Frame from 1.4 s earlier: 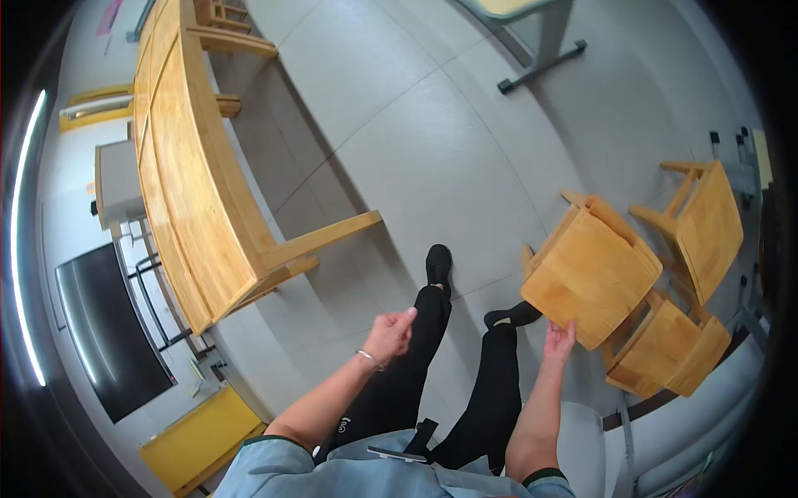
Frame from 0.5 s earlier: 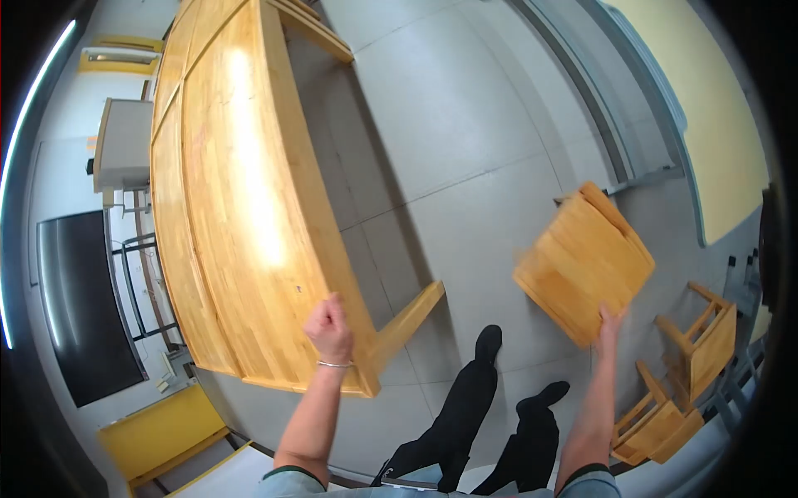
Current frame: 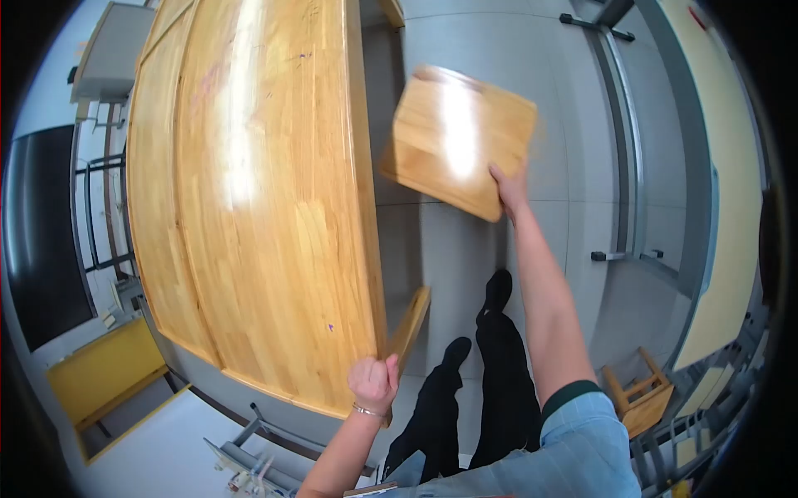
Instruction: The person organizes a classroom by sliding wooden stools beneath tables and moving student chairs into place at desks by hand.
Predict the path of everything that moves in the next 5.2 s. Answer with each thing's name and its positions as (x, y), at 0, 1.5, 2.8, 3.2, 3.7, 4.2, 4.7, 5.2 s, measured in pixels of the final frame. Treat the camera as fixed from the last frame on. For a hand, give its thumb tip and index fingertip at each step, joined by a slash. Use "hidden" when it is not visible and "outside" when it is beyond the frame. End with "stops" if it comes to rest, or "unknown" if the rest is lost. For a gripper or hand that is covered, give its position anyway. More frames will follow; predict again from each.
wooden stool: (461, 141) (358, 56) (358, 56) (358, 56) (358, 56) hidden hidden hidden
wooden stool: hidden (577, 456) (537, 293) (401, 159) stops
wooden stool: (645, 403) (645, 403) (645, 403) (645, 403) (645, 403) (634, 401) (622, 400) (551, 404)
wooden stool: (595, 467) (595, 467) (595, 467) (595, 467) (595, 467) (596, 466) (597, 465) (575, 461)
left hand: (391, 355)/(383, 374) (405, 397)/(376, 392) (422, 379)/(410, 395) (420, 383)/(407, 398) (447, 382)/(436, 393) (640, 403)/(632, 395) (624, 411)/(614, 399) (533, 426)/(522, 417)
right hand: (491, 165)/(514, 149) (568, 469)/(571, 473) (543, 334)/(576, 321) (474, 288)/(493, 260) (566, 414)/(567, 412) (577, 477)/(570, 478) (579, 472)/(575, 465) (553, 467)/(549, 458)

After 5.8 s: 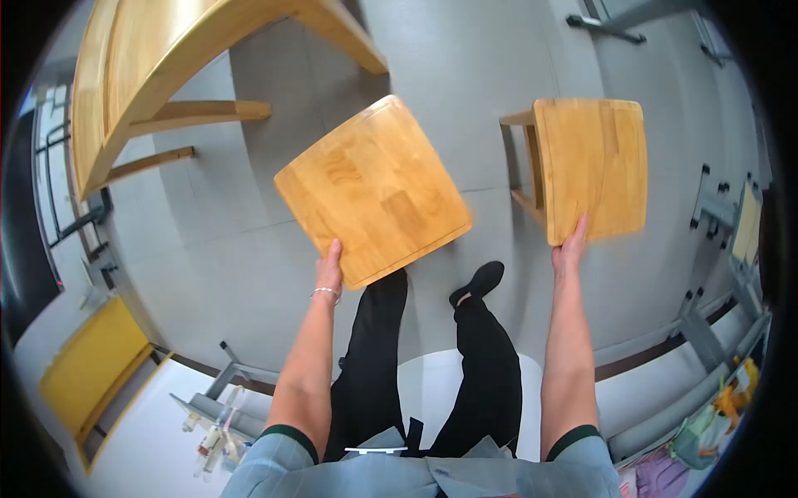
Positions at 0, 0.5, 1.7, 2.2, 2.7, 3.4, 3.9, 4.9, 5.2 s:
wooden stool: (372, 190) (279, 199) (194, 241) (138, 251) (125, 185) (98, 122) (101, 83) hidden hidden
wooden stool: (591, 168) (437, 1) (161, 135) hidden hidden hidden hidden hidden hidden
left hand: (337, 237)/(342, 240) (264, 247)/(277, 249) (206, 274)/(218, 282) (202, 340)/(213, 342) (185, 354)/(190, 353) (110, 289)/(114, 298) (85, 214)/(87, 218) (62, 117)/(62, 121) (62, 89)/(64, 91)
right hand: (587, 214)/(579, 209) (417, 1)/(427, 4) (203, 227)/(215, 219) (139, 234)/(147, 225) (116, 170)/(125, 163) (109, 139)/(107, 122) (99, 121)/(104, 119) (78, 56)/(83, 52) (81, 41)/(88, 35)

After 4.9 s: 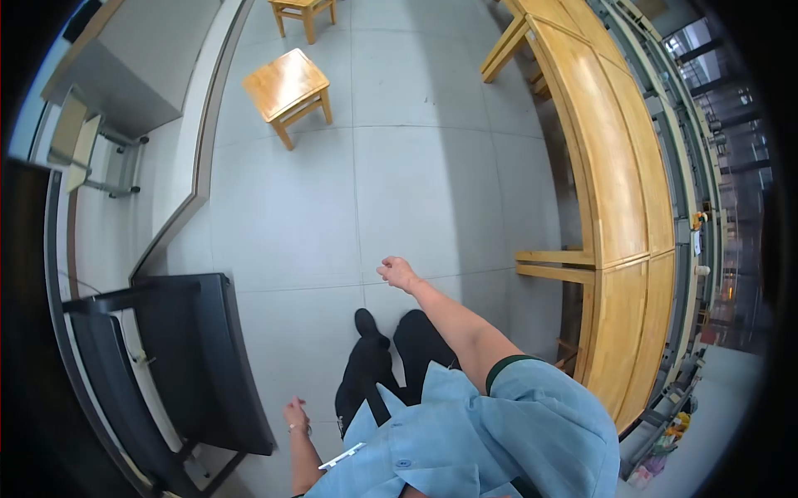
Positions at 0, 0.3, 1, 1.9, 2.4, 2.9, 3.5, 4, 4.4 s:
wooden stool: (287, 85) (287, 85) (289, 103) (523, 145) (547, 131) (547, 131) hidden hidden hidden
wooden stool: (303, 9) (303, 9) (303, 9) (303, 9) (303, 9) (303, 9) (303, 9) (304, 5) outside
left hand: (294, 394)/(304, 404) (246, 296)/(258, 307) (227, 222)/(231, 236) (337, 167)/(332, 178) (343, 147)/(337, 157) (302, 33)/(303, 42) (288, 3)/(289, 10) (286, 4)/(286, 15) outside/(308, 5)
right hand: (378, 269)/(382, 263) (320, 178)/(334, 174) (306, 86)/(308, 94) (548, 150)/(547, 160) (534, 139)/(544, 142) (447, 68)/(450, 73) outside outside outside

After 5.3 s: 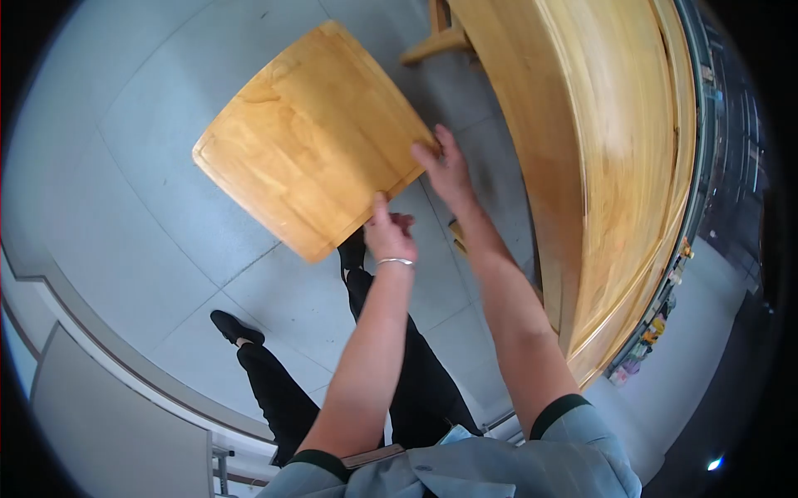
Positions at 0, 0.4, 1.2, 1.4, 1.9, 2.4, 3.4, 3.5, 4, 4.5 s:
wooden stool: (318, 139) (397, 103) (476, 142) hidden hidden hidden hidden hidden hidden hidden
left hand: (372, 194)/(382, 202) (348, 279)/(352, 292) (114, 380)/(150, 384) unknown
right hand: (418, 145)/(444, 126) (284, 159)/(258, 129) (288, 256)/(283, 221) unknown

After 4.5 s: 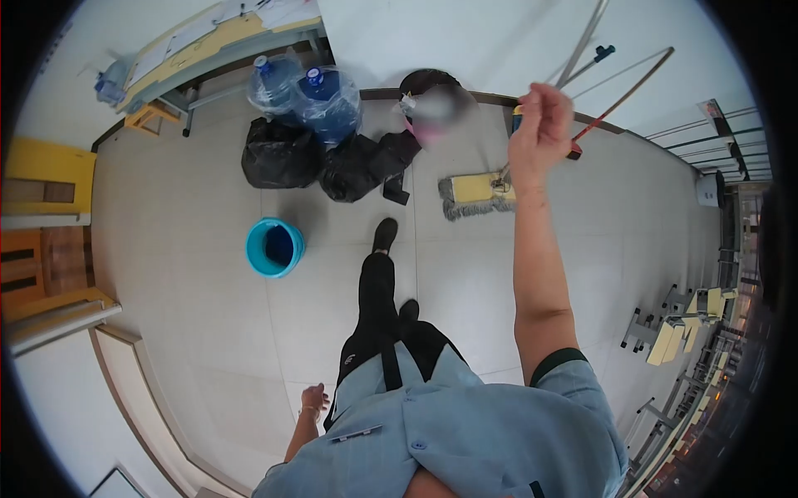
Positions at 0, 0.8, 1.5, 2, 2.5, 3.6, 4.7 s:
cream student chair with gray frame: hidden hidden (662, 342) (662, 342) (662, 342) (666, 340) (653, 374)
cream student chair with gray frame: hidden hidden (674, 342) (674, 342) (674, 342) (674, 342) (671, 365)
left hand: (322, 383)/(325, 390) (323, 251)/(325, 260) (492, 265)/(483, 267) (589, 300)/(584, 299) (663, 305)/(660, 303) (717, 293)/(713, 291) (693, 353)/(691, 351)
right hand: (535, 95)/(536, 88) (456, 190)/(460, 204) (525, 377)/(520, 378) (528, 407)/(522, 406) (610, 398)/(606, 396) (706, 316)/(704, 325) (683, 358)/(682, 360)

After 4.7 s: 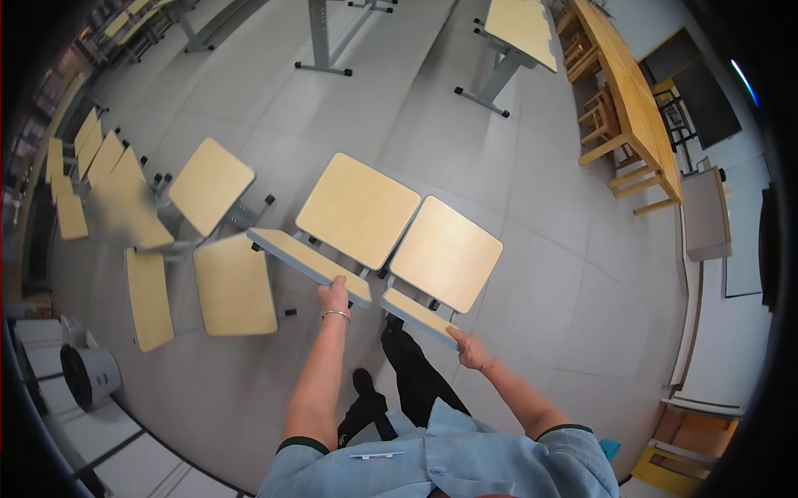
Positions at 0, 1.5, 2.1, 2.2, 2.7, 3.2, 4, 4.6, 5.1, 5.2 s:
cream student chair with gray frame: (443, 258) (438, 62) (430, 42) (431, 37) (446, 18) (450, 4) outside outside hidden hidden
cream student chair with gray frame: (354, 214) (416, 12) outside outside outside outside outside outside hidden hidden
left hand: (343, 276)/(336, 272) outside outside outside outside outside outside outside unknown
right hand: (462, 349)/(449, 329) (443, 41)/(436, 33) (408, 2)/outside outside outside outside outside outside unknown

